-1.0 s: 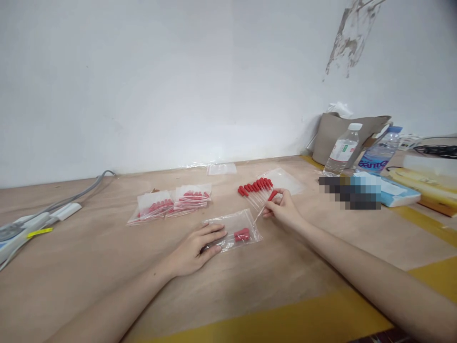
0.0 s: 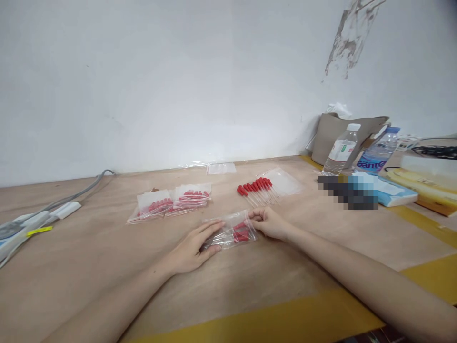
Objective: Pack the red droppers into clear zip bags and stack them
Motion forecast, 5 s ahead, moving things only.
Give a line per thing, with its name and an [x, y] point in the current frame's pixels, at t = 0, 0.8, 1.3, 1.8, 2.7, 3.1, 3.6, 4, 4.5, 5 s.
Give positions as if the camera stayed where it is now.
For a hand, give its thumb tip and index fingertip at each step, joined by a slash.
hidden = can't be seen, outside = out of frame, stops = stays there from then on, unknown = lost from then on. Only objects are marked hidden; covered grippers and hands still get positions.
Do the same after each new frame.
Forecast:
red dropper: hidden [245, 193] [267, 198] [261, 206] [239, 223] [230, 226] hidden hidden hidden hidden
right hand: [243, 225]/[246, 225] [244, 199]/[244, 194] [266, 194]/[270, 182] [258, 205]/[267, 197] [246, 222]/[244, 216] [251, 202]/[250, 200] unknown

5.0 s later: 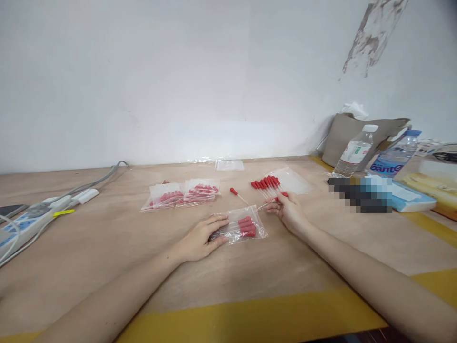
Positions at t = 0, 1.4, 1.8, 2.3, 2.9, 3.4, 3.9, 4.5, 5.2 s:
clear zip bag: [239, 225] [238, 225] [237, 225] [242, 222] [242, 171] [218, 186] stops
clear zip bag: hidden hidden hidden hidden hidden hidden [289, 182] [256, 193] [231, 218]
red dropper: [276, 199] [240, 218] [233, 218] hidden hidden hidden hidden hidden hidden
left hand: [227, 238]/[233, 222] [227, 237]/[232, 214] [227, 237]/[232, 214] [227, 239]/[233, 216] [225, 237]/[231, 216] [225, 238]/[231, 220] [225, 238]/[232, 224] [220, 221]/[223, 206] [223, 232]/[227, 222]
right hand: [276, 192]/[282, 195] [247, 210]/[248, 212] [252, 207]/[249, 210] [251, 211]/[253, 213] [243, 164]/[244, 166] [227, 182]/[230, 184] [298, 185]/[305, 185] [253, 201]/[259, 202] [233, 196]/[237, 189]

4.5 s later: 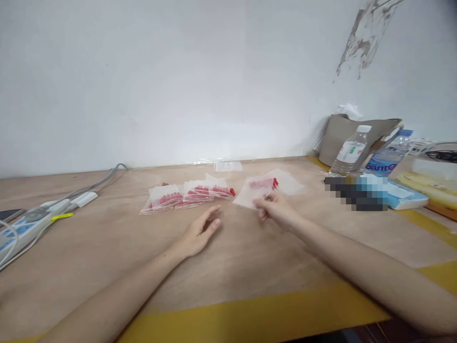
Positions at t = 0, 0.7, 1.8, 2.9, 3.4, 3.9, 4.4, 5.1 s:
clear zip bag: [254, 193] [230, 219] [238, 218] [239, 221] [241, 218] [247, 219] stops
red dropper: [234, 195] [235, 193] [263, 203] [250, 225] stops
red dropper: hidden hidden hidden hidden hidden [277, 186] [273, 184] [273, 202]
left hand: [219, 222]/[222, 207] [222, 233]/[226, 223] [227, 232]/[232, 214] [228, 234]/[235, 224] [229, 233]/[236, 225] [226, 231]/[237, 227] stops
right hand: [251, 201]/[258, 202] [232, 197]/[235, 190] [267, 199]/[269, 198] [257, 219]/[258, 224] [260, 215]/[264, 212] [272, 193]/[273, 193] [266, 186]/[271, 186] [271, 197]/[277, 193]

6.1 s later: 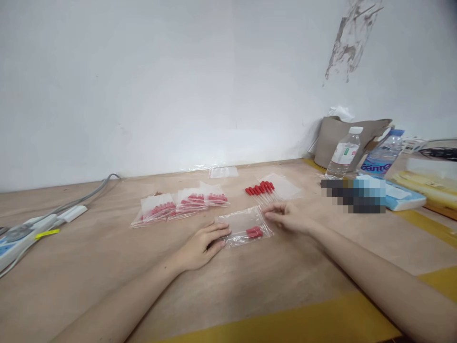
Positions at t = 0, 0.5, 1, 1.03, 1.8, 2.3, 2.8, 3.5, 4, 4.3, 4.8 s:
red dropper: hidden [274, 190] [274, 194] [275, 197] [259, 223] [245, 231] [245, 231] hidden hidden hidden hidden
red dropper: hidden hidden hidden hidden hidden [275, 192] [276, 189] [266, 214] [248, 228] stops
red dropper: hidden hidden hidden hidden hidden hidden hidden [273, 194] [273, 194] [273, 194] [276, 184]
left hand: [224, 242]/[234, 232] [224, 243]/[234, 233] [224, 243]/[234, 233] [224, 243]/[234, 233] [223, 243]/[232, 226] [223, 244]/[233, 232] [223, 244]/[232, 232] [224, 244]/[230, 219] [224, 244]/[230, 222] [224, 244]/[232, 231] [224, 245]/[232, 232]
right hand: [265, 214]/[263, 213] [269, 194]/[272, 191] [273, 195]/[274, 182] [272, 197]/[275, 184] [264, 226]/[266, 220] [275, 197]/[276, 196] [273, 189]/[272, 186] [270, 207]/[276, 205] [262, 222]/[258, 222] [279, 196]/[279, 193] [275, 188]/[274, 185]

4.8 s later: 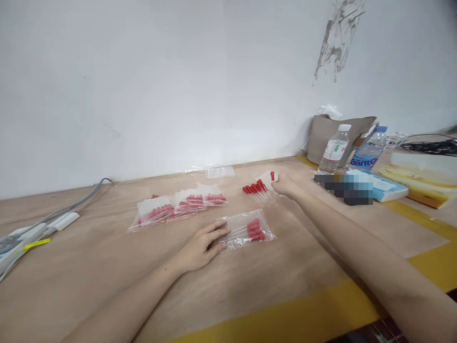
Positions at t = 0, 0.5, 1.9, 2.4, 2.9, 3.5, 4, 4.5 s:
red dropper: [273, 182] [274, 203] [245, 221] hidden hidden hidden hidden hidden
right hand: [271, 186]/[270, 184] [271, 201]/[280, 194] [259, 217]/[252, 218] [252, 217]/[257, 220] [257, 213]/[258, 214] [257, 220]/[252, 217] [254, 217]/[252, 217] [256, 214]/[252, 214]

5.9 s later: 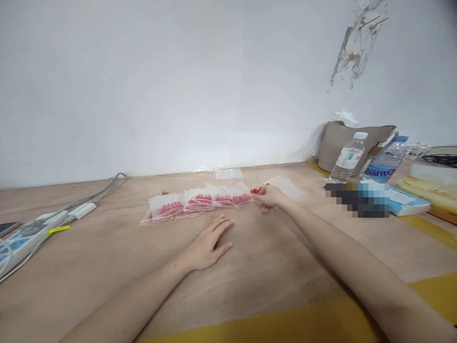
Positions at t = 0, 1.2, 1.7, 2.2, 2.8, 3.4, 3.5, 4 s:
clear zip bag: hidden [255, 191] [229, 243] [229, 234] [238, 236] [237, 232] [238, 232] [242, 234]
red dropper: hidden hidden [276, 195] [277, 193] [274, 208] [254, 226] [253, 227] [248, 239]
left hand: [230, 243]/[235, 223] [230, 234]/[223, 206] [226, 238]/[222, 215] [232, 245]/[240, 235] [235, 249]/[243, 232] [235, 246]/[241, 227] [235, 246]/[242, 226] [233, 250]/[242, 234]
right hand: [251, 195]/[260, 200] [265, 184]/[266, 192] [275, 192]/[275, 188] [273, 190]/[276, 194] [274, 202]/[281, 199] [261, 227]/[259, 223] [260, 231]/[256, 228] [266, 231]/[271, 242]

